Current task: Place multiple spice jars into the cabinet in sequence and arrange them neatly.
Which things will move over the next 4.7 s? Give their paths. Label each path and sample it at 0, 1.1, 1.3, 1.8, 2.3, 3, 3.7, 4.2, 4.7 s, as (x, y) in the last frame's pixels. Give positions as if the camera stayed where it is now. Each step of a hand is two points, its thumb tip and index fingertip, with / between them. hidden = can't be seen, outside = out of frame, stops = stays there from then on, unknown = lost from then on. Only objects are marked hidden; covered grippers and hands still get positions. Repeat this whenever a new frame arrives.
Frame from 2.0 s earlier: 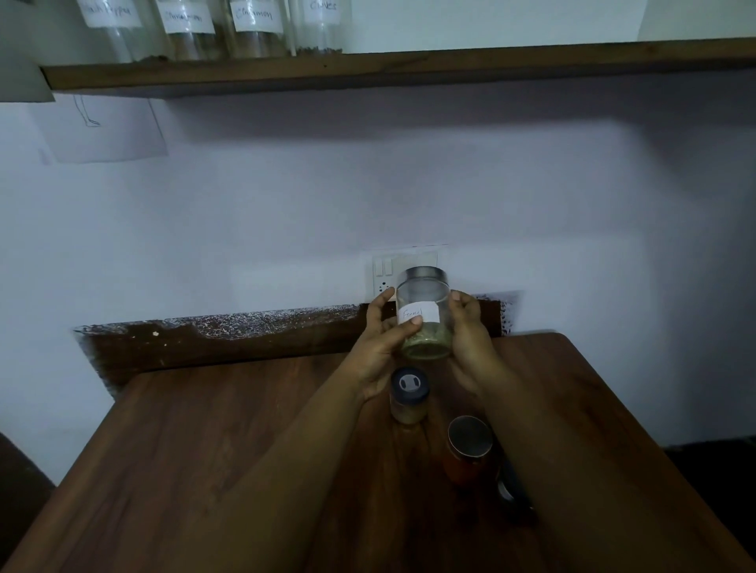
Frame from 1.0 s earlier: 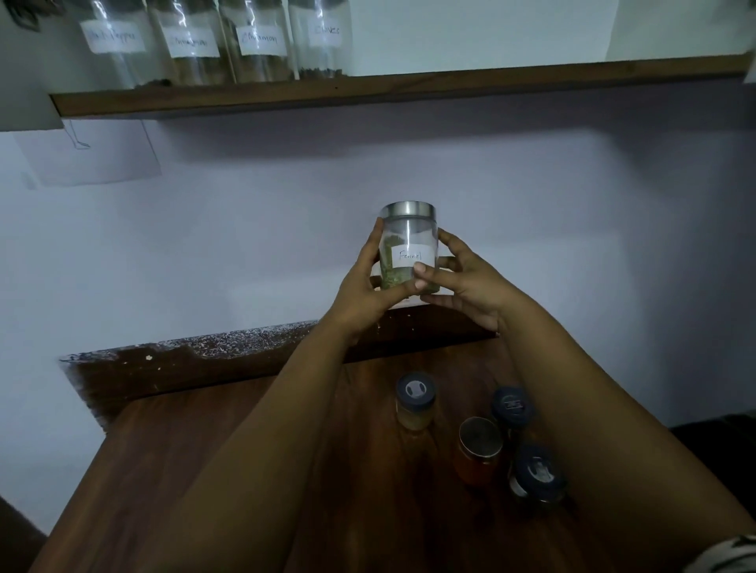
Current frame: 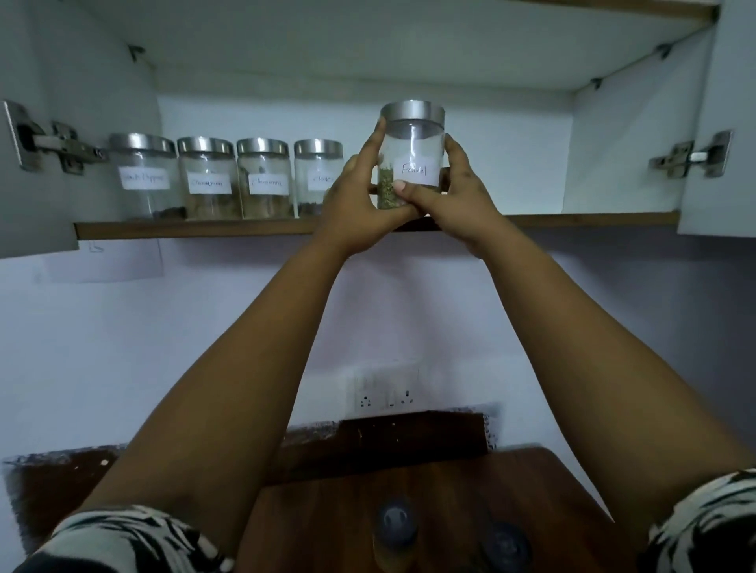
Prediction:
fennel jar with silver lid: (412, 157) (374, 185) stops
red chilli powder jar with silver lid: outside outside outside outside outside outside outside (397, 490) (388, 476)
left hand: (422, 203)/(381, 117) (373, 230)/(355, 223) (378, 229)/(354, 225) (384, 231)/(356, 227) (384, 241)/(355, 228) (351, 537)/(323, 490) outside unknown
right hand: (395, 185)/(440, 135) (369, 216)/(398, 160) (368, 215)/(396, 165) (370, 215)/(404, 160) (373, 200)/(413, 163) (459, 483)/(479, 464) outside/(452, 556) (439, 460)/(424, 446) (404, 429)/(396, 432)

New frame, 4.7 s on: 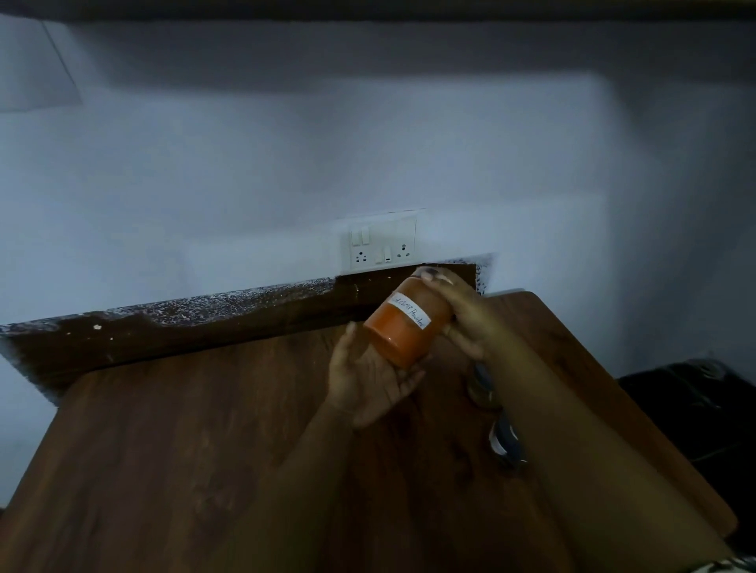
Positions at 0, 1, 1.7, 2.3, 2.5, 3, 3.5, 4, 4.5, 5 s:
red chilli powder jar with silver lid: (410, 318) (393, 306) (394, 299) (491, 53) outside outside outside outside stops
left hand: (379, 322)/(409, 324) (417, 348)/(362, 276) (413, 343)/(360, 266) (505, 126)/(431, 34) outside outside outside stops
right hand: (422, 274)/(411, 278) (385, 266)/(382, 257) (386, 255)/(380, 242) outside/(512, 1) outside outside outside outside outside outside

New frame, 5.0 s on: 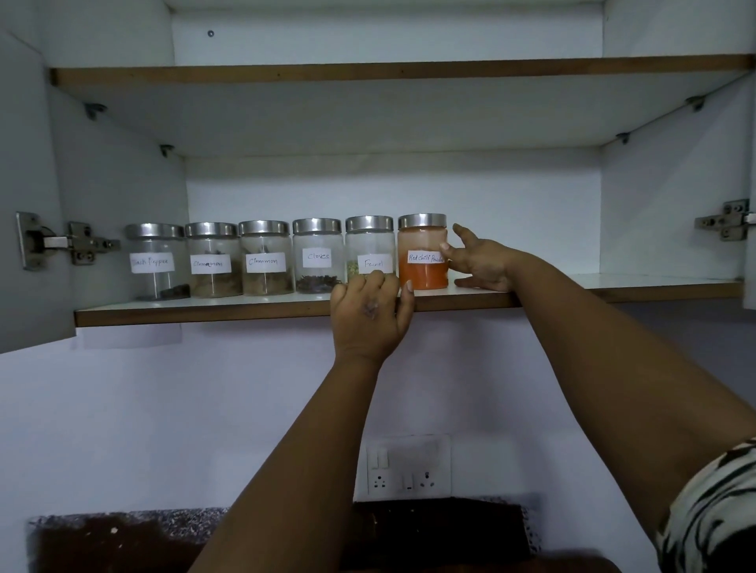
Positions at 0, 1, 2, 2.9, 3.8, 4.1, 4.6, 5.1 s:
left hand: (399, 280)/(386, 292) (388, 423)/(374, 369) outside outside outside outside outside outside
right hand: (436, 247)/(453, 227) (448, 394)/(466, 356) outside outside outside outside outside outside/(550, 568)

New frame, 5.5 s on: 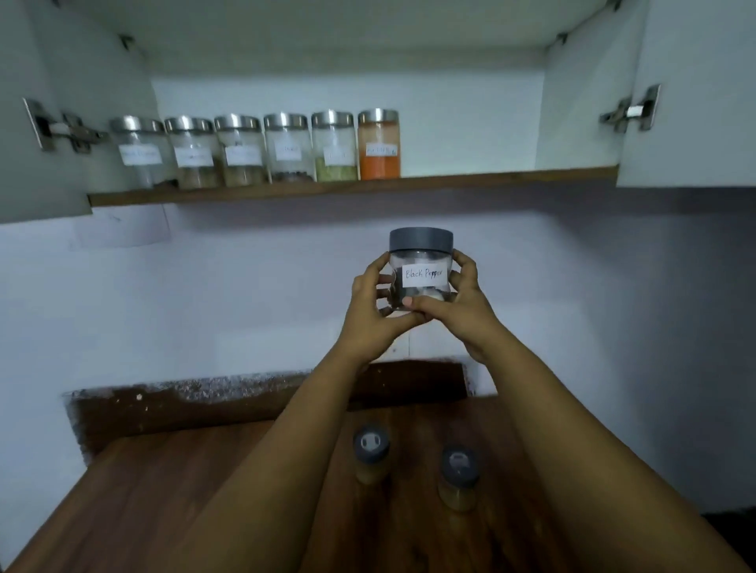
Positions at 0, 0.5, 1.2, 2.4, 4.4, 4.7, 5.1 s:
black pepper jar with grey lid: (421, 271) (414, 121) (423, 147) (425, 148) hidden hidden hidden
garam masala jar with grey lid: (458, 477) hidden hidden hidden (452, 470) (453, 455) (416, 438)
left hand: (425, 309)/(391, 254) (415, 157)/(385, 97) (385, 176)/(370, 186) (387, 181)/(372, 185) (407, 468)/(396, 436) (413, 442)/(404, 444) (406, 415)/(410, 425)
right hand: (408, 300)/(445, 249) (392, 148)/(443, 87) (402, 173)/(430, 163) (408, 173)/(444, 144) (430, 464)/(459, 440) (443, 427)/(468, 432) (425, 391)/(429, 405)

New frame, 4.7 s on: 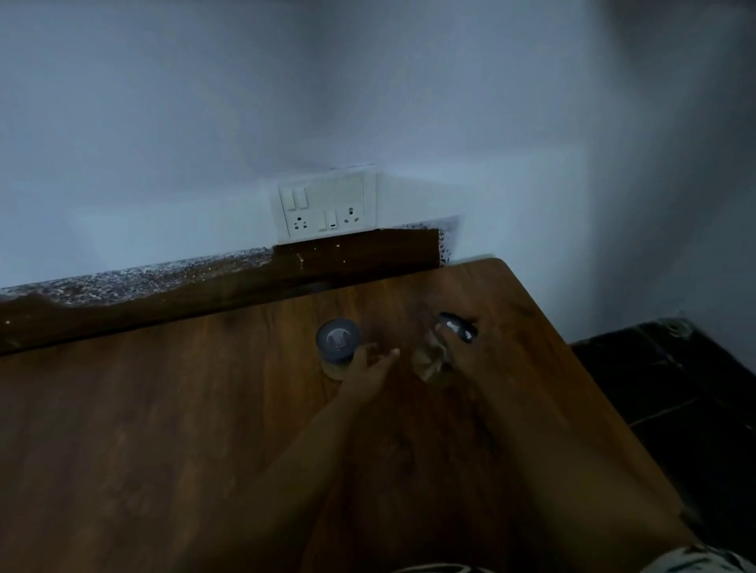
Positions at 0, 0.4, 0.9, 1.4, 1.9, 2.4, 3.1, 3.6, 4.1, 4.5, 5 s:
garam masala jar with grey lid: (442, 348) (401, 340) (393, 323) (383, 304) (362, 294) (377, 285) (522, 195) outside outside outside outside
left hand: (400, 347)/(384, 344) (393, 321)/(395, 329) unknown
right hand: (436, 326)/(462, 323) (415, 285)/(417, 298) unknown

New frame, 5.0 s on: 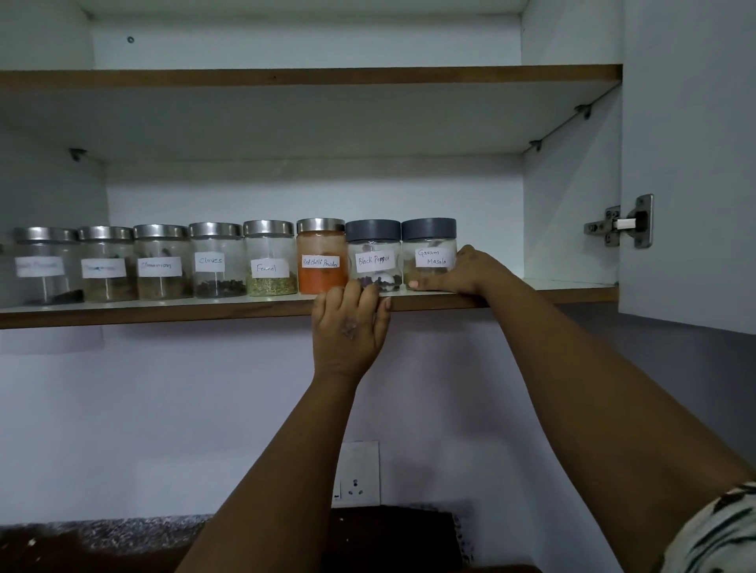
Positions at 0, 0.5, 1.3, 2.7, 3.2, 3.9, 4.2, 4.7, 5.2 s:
garam masala jar with grey lid: (429, 254) (429, 254) (429, 270) stops
coriander powder jar with grey lid: outside outside outside outside outside (259, 560) (266, 554) (281, 546) (284, 539)
left hand: (377, 295)/(365, 296) (379, 297)/(366, 296) (345, 430)/(307, 378) outside outside (232, 562)/(222, 560) (233, 565)/(230, 536) (229, 539)/(236, 534) (233, 527)/(258, 521)
right hand: (407, 282)/(451, 261) (411, 284)/(462, 261) (445, 390)/(475, 342) outside (268, 561)/(295, 558) (233, 551)/(258, 544) (254, 522)/(264, 534) (274, 518)/(265, 534) (293, 507)/(271, 518)

